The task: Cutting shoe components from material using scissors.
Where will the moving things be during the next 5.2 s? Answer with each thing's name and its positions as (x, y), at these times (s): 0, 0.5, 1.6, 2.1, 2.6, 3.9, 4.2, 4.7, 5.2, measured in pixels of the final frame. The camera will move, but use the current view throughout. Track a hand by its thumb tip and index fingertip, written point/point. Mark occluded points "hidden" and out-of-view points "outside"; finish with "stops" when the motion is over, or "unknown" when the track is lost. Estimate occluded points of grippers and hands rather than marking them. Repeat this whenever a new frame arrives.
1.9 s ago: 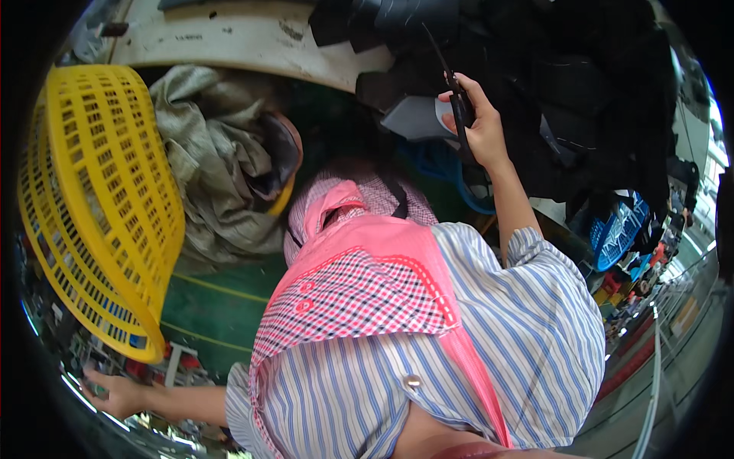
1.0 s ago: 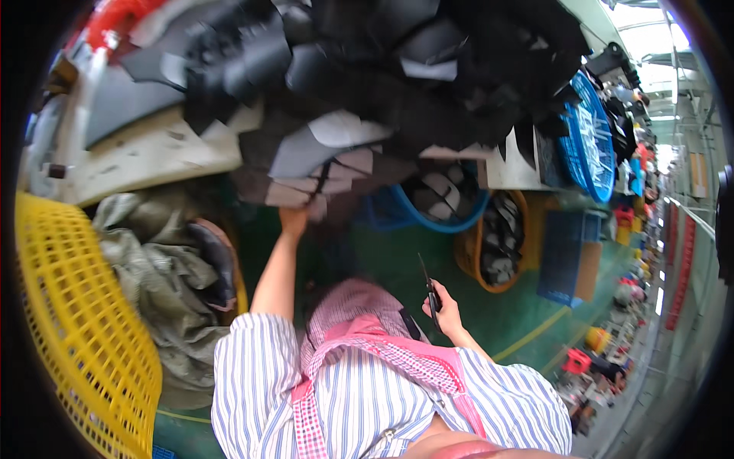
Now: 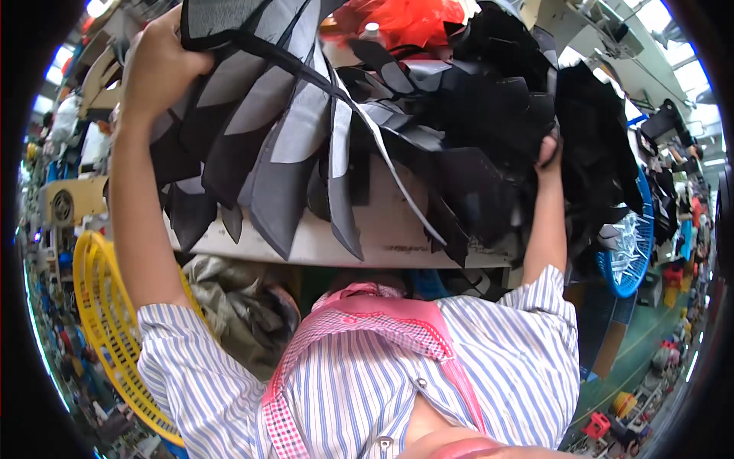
black-handled scissors: (554, 140) (561, 139) (414, 146) (346, 161) (279, 166) (335, 140) (440, 112) (358, 128) (349, 147)
long chain of black and grey shoe pieces: (333, 115) (376, 148) (375, 106) (354, 122) (300, 120) (318, 138) (403, 133) (362, 134) (374, 132)
bundle of black and grey shoe pieces: hidden hidden hidden hidden hidden (182, 213) (193, 209) (192, 145) (257, 174)
left hand: (203, 58)/(206, 26) (317, 138)/(320, 103) (283, 180)/(275, 192) (294, 120)/(286, 113) (231, 155)/(230, 152) (171, 252)/(171, 250) (189, 244)/(193, 242) (146, 138)/(147, 128) (247, 181)/(246, 179)
right hand: (546, 130)/(541, 117) (548, 140)/(568, 125) (431, 159)/(414, 140) (357, 155)/(333, 165) (277, 160)/(271, 177) (325, 148)/(324, 141) (431, 115)/(431, 108) (354, 134)/(353, 128) (337, 157)/(343, 138)

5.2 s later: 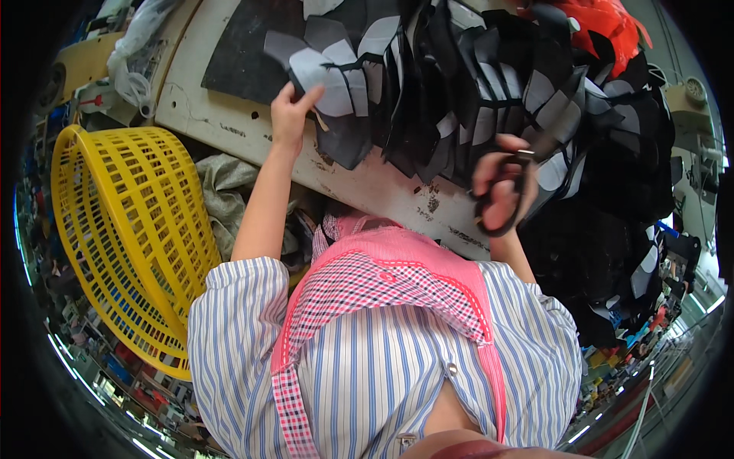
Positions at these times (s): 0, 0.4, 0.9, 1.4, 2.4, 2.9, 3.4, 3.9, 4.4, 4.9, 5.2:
black-handled scissors: (516, 166) (445, 75) (291, 130) (306, 119) (521, 26) outside (503, 34) (325, 133) (319, 132) (344, 147) (342, 134)
bundle of black and grey shoe pieces: (338, 86) (299, 76) (288, 75) (275, 99) (327, 46) (337, 36) (291, 84) (287, 96) (286, 107) (282, 107) (292, 110)
left hand: (322, 92)/(318, 86) (273, 82)/(276, 68) (275, 83)/(280, 78) (252, 104)/(261, 94) (320, 64)/(323, 50) (317, 51)/(319, 37) (258, 89)/(256, 75) (263, 94)/(265, 85) (262, 108)/(266, 95) (269, 99)/(269, 84) (282, 114)/(289, 101)
right hand: (507, 177)/(504, 138) (448, 65)/(424, 84) (295, 155)/(276, 136) (306, 101)/(294, 136) (490, 17)/(534, 12) outside (489, 40)/(508, 29) (326, 127)/(311, 153) (312, 133)/(312, 151) (341, 147)/(335, 160) (334, 132)/(331, 150)

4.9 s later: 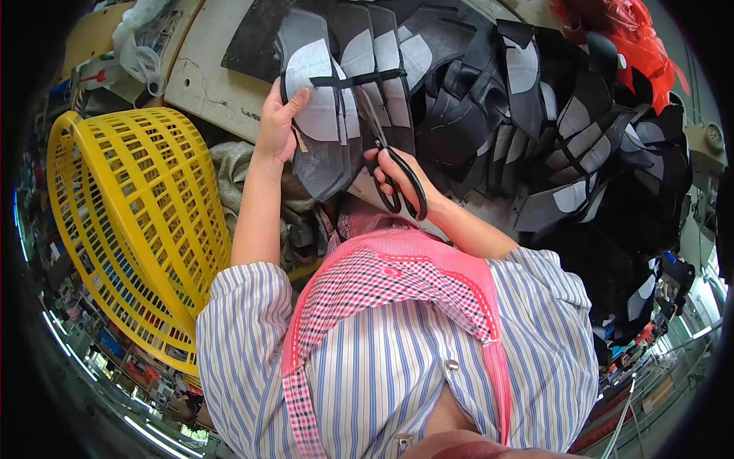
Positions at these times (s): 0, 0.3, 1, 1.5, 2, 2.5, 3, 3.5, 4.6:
black-handled scissors: (384, 149) (384, 136) (381, 136) (402, 139) (389, 129) (372, 132) (353, 125) (399, 84) (391, 95)
bundle of black and grey shoe pieces: (321, 98) (331, 104) (335, 98) (357, 99) (348, 84) (319, 89) (304, 91) (247, 71) (235, 70)
black and grey shoe piece with strap: hidden hidden hidden hidden hidden hidden (349, 60) (349, 60) (336, 89)
left hand: (307, 89)/(306, 69) (321, 107)/(328, 91) (322, 96)/(321, 78) (356, 101)/(342, 82) (347, 77)/(309, 52) (285, 87)/(295, 68) (276, 97)/(279, 78) (264, 69)/(231, 58) (337, 78)/(334, 76)
right hand: (383, 150)/(370, 160) (379, 134)/(370, 150) (390, 122)/(364, 149) (401, 135)/(387, 143) (386, 124)/(373, 141) (374, 124)/(355, 144) (346, 130)/(349, 140) (394, 79)/(379, 86) (378, 94)/(374, 104)

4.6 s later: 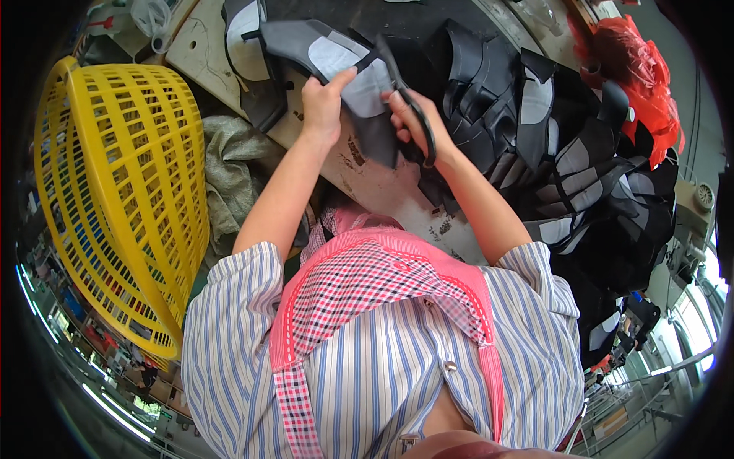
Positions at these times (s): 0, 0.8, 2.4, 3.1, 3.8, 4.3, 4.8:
black-handled scissors: (405, 98) (380, 116) (399, 133) (404, 158) (465, 176) (558, 92) (573, 139)
black and grey shoe piece with strap: (350, 80) (345, 74) (350, 78) (349, 72) (279, 51) (284, 41) (284, 41)
single black and grey shoe piece: (534, 103) (534, 103) (534, 103) (534, 103) (534, 103) (525, 82) (529, 159)
left hand: (354, 69)/(351, 66) (347, 57)/(352, 53) (343, 61)/(351, 51) (316, 36)/(345, 34) (241, 34)/(251, 26) (476, 77)/(512, 59) (482, 113)/(552, 124)
right hand: (393, 94)/(384, 103) (388, 109)/(366, 129) (388, 152)/(384, 131) (418, 169)/(380, 155) (468, 206)/(444, 167) (536, 105)/(552, 86) (550, 175)/(548, 126)

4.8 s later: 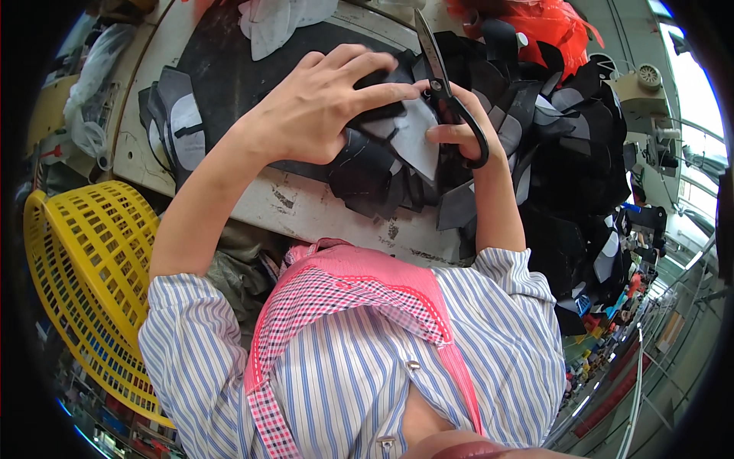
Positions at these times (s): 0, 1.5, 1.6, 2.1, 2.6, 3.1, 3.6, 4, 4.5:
black-handled scissors: (442, 94) (407, 191) (398, 191) (403, 148) (402, 177) (360, 92) (365, 97) (387, 86) (405, 77)
long chain of black and grey shoe pieces: (430, 166) (435, 138) (410, 131) (385, 105) (397, 115) (381, 112) (363, 120) (363, 105) (350, 121)
left hand: (339, 120)/(403, 93) (318, 136)/(329, 110) (287, 118)/(285, 97) (269, 114)/(260, 108) (377, 190)/(380, 174) (324, 193)/(314, 183) (312, 161)/(306, 129) (278, 99)/(263, 90) (259, 168)/(250, 169)
right hand: (433, 139)/(414, 96) (439, 207)/(389, 196) (433, 204)/(381, 195) (394, 162)/(390, 151) (398, 186)/(408, 160) (352, 116)/(370, 94) (357, 120)/(376, 95) (376, 100)/(398, 79) (397, 93)/(416, 74)

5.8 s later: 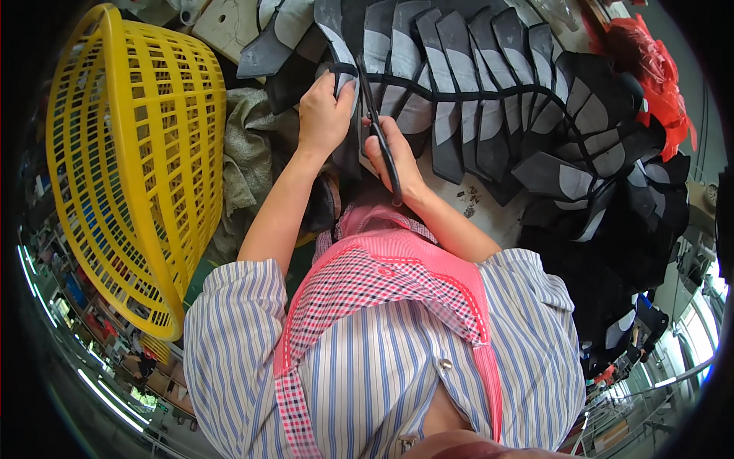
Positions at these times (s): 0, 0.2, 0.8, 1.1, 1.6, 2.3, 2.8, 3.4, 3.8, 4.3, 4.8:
black-handled scissors: (376, 129) (389, 134) (415, 133) (429, 137) (429, 131) (438, 107) (388, 72) (506, 159) (495, 166) (411, 148) (369, 164)
long chain of black and grey shoe pieces: (476, 98) (480, 95) (491, 97) (491, 97) (491, 97) (491, 97) (491, 97) (491, 97) (491, 97) (491, 97) (458, 101)
black and grey shoe piece with strap: (341, 57) (343, 56) (355, 53) (262, 36) (317, 0) (307, 23) (343, 37) (276, 5) (328, 5) (326, 18) hidden
left hand: (351, 84)/(343, 84) (351, 84)/(347, 74) (366, 84)/(365, 65) outside (357, 32)/outside (325, 19)/outside (351, 30)/(304, 21) outside outside (363, 91)/(321, 67) (346, 114)/(336, 95)
right hand: (366, 140)/(371, 128) (368, 170)/(398, 118) (394, 146)/(420, 117) (420, 147)/(416, 133) (429, 135)/(417, 127) (428, 110)/(423, 97) (382, 75)/(377, 71) (497, 160)/(496, 147) (495, 170)/(487, 156) (418, 161)/(396, 146) (378, 185)/(357, 169)

